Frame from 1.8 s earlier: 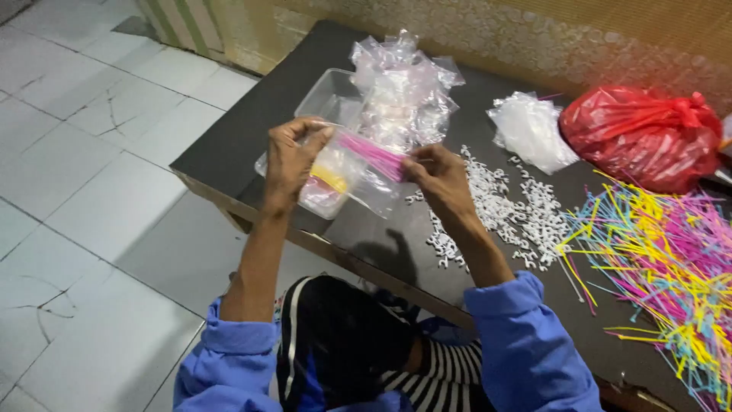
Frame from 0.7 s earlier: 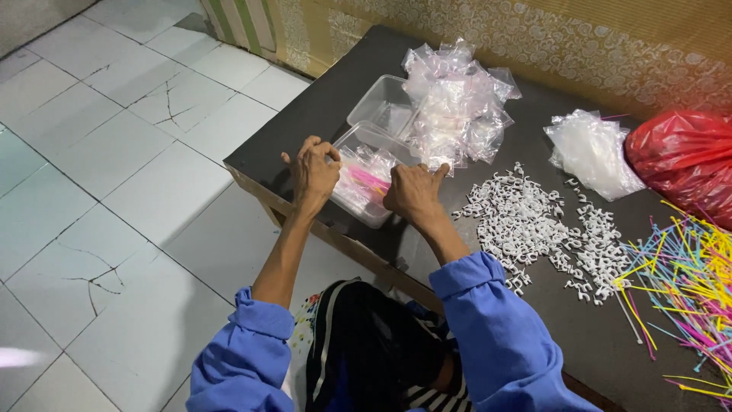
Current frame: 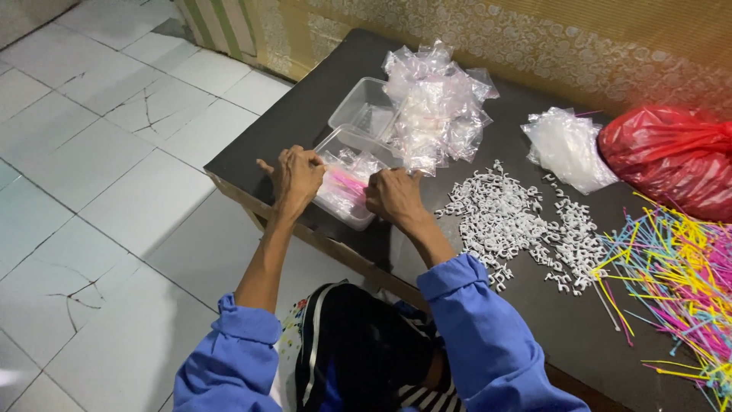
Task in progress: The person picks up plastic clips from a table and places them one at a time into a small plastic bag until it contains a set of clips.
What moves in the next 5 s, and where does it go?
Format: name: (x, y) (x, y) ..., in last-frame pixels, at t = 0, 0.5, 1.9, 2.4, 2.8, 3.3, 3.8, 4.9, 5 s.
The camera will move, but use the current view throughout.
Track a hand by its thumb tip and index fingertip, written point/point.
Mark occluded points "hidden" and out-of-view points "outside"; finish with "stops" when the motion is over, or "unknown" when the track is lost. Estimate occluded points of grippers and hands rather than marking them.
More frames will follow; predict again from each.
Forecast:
clear bag of pink cable ties: (344, 187) (370, 183) stops
small clear zip bag: hidden hidden (479, 129) (517, 177) (541, 206) (550, 198) (545, 191) (539, 191) (549, 193)
left hand: (326, 168)/(324, 169) (392, 142)/(384, 143) (468, 127)/(462, 128) (500, 178)/(506, 178) (522, 203)/(523, 201) (530, 203)/(526, 201) (533, 222)/(542, 217) (542, 225)/(542, 224) (534, 218)/(532, 221)
right hand: (370, 199)/(374, 188) (425, 159)/(432, 157) (480, 131)/(485, 130) (537, 182)/(536, 180) (565, 207)/(565, 205) (546, 211)/(561, 201) (542, 215)/(548, 203) (547, 218)/(564, 211) (544, 222)/(560, 212)

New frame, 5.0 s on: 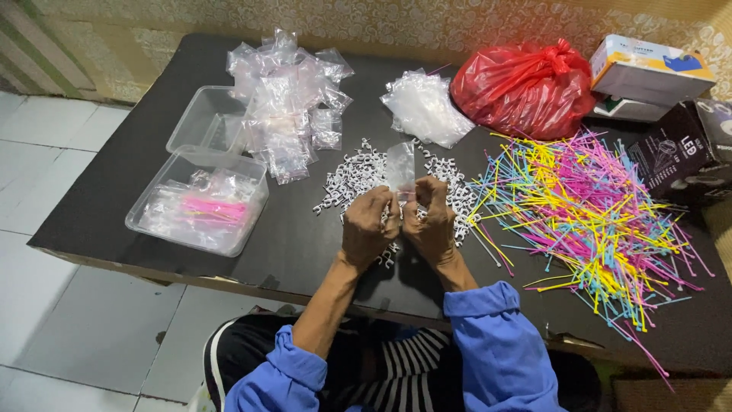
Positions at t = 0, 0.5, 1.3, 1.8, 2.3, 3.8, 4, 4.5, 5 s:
small clear zip bag: (401, 168) (392, 164) (401, 193) (409, 213) (406, 214) (382, 210) (381, 208) (388, 208) (381, 213)
white plastic clip: hidden hidden hidden hidden hidden hidden (420, 212) (404, 194) (388, 193)
left hand: (395, 197)/(394, 200) (385, 192)/(386, 193) (392, 204)/(398, 200) (400, 212)/(401, 212) (400, 210)/(402, 206) (379, 215)/(375, 209) (380, 213)/(375, 206) (387, 210)/(381, 202) (389, 214)/(385, 203)
right hand: (408, 196)/(416, 183) (403, 195)/(389, 194) (415, 202)/(409, 206) (401, 246)/(416, 184) (406, 228)/(398, 224) (418, 221)/(408, 208) (421, 216)/(415, 207) (404, 200)/(400, 188) (393, 192)/(394, 192)

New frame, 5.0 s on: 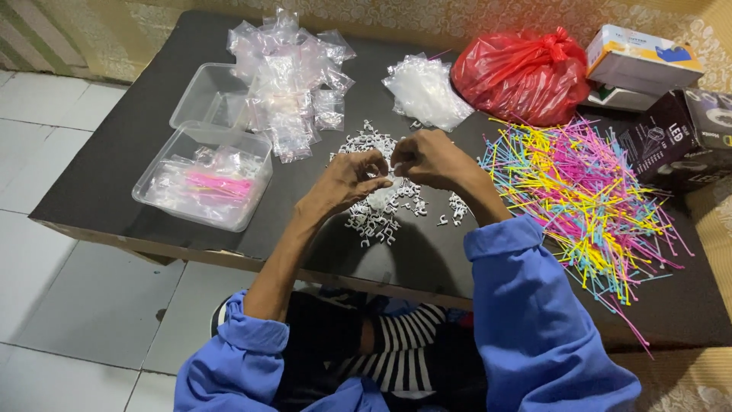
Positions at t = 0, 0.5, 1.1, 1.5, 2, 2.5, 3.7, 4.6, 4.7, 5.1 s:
white plastic clip: hidden hidden hidden hidden (419, 175) (390, 157) hidden hidden hidden hidden
left hand: (391, 189)/(388, 178) (394, 188)/(390, 177) (372, 174)/(367, 169) (372, 172)/(367, 166) (381, 178)/(377, 171) (392, 180)/(386, 170) (386, 170)/(379, 162) (390, 173)/(382, 164) (386, 168)/(378, 162) (382, 169)/(374, 160)
right hand: (396, 168)/(397, 168) (393, 166)/(393, 162) (414, 190)/(411, 178) (404, 202)/(401, 185) (422, 181)/(417, 171) (397, 161)/(390, 150) (413, 197)/(411, 191) (414, 154)/(407, 144) (416, 172)/(409, 164) (411, 201)/(409, 191)

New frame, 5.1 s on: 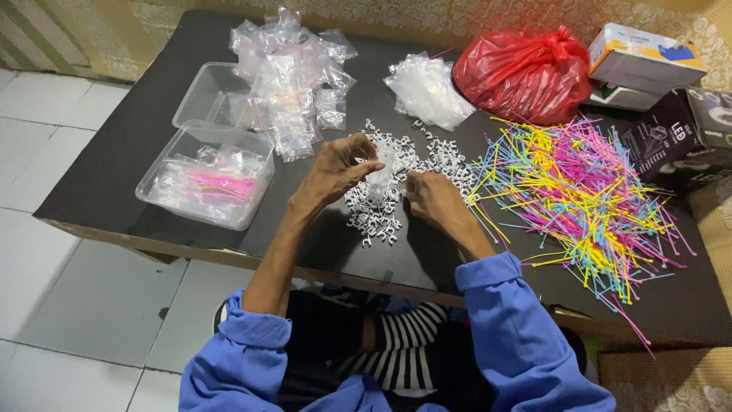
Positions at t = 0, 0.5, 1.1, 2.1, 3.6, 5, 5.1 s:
small clear zip bag: (383, 173) (383, 175) (383, 174) (389, 176) (383, 150) (368, 148) (367, 149)
right hand: (411, 200)/(409, 190) (419, 196)/(414, 191) (407, 197)/(399, 190) (403, 157)/(404, 145) (374, 173)/(378, 162) stops

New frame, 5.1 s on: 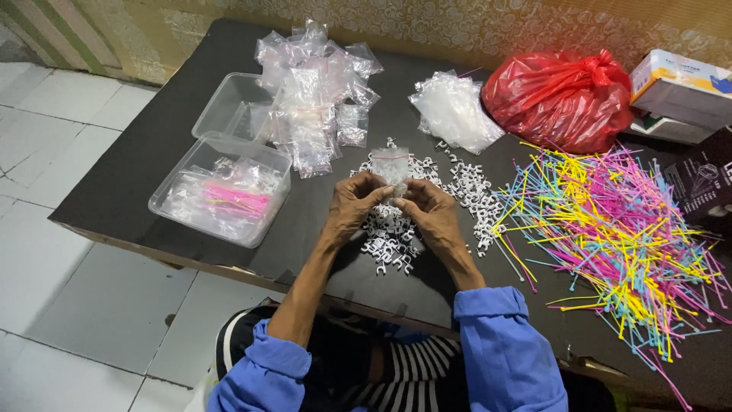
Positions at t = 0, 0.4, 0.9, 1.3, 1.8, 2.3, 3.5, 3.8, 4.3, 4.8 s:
small clear zip bag: (390, 172) (389, 172) (383, 176) (370, 171) (226, 142) (226, 161) (231, 167) stops
left hand: (395, 189)/(389, 188) (393, 187)/(388, 182) (389, 186)/(385, 180) (379, 184)/(373, 176) (223, 161)/(210, 158) (218, 172)/(210, 167) (228, 179)/(228, 179) (227, 170)/(232, 168) (364, 159)/(368, 158) (424, 189)/(431, 162)
right hand: (396, 202)/(403, 182) (397, 203)/(403, 184) (393, 204)/(399, 187) (393, 194)/(406, 175) (244, 162)/(263, 143) (254, 176)/(248, 151) (253, 177)/(255, 178) (248, 157)/(246, 155) (416, 139)/(421, 123) (456, 152)/(453, 151)

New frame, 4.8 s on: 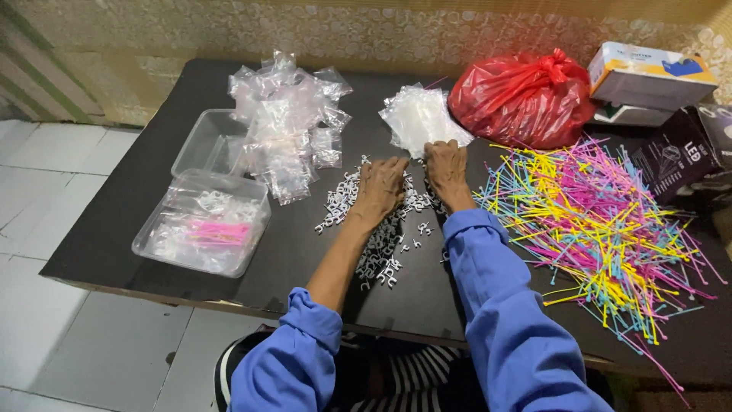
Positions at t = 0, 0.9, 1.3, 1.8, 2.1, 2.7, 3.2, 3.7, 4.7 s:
larger clear plastic bag: (426, 124) (436, 114) (433, 180) (413, 192) (412, 197) (400, 188) (408, 187) (411, 191) (422, 233)
left hand: (403, 198)/(405, 171) (416, 165)/(385, 137) (407, 187)/(402, 180) (444, 216)/(426, 199) (415, 212)/(418, 206) (397, 213)/(398, 205) (404, 211)/(407, 209) (406, 206)/(412, 203) (435, 236)/(433, 242)
right hand: (431, 158)/(428, 158) (452, 126)/(446, 128) (460, 183)/(455, 184) (438, 198)/(439, 198) (432, 199)/(429, 204) (431, 211)/(427, 211) (439, 201)/(435, 200) (432, 204)/(447, 188) (502, 206)/(498, 196)

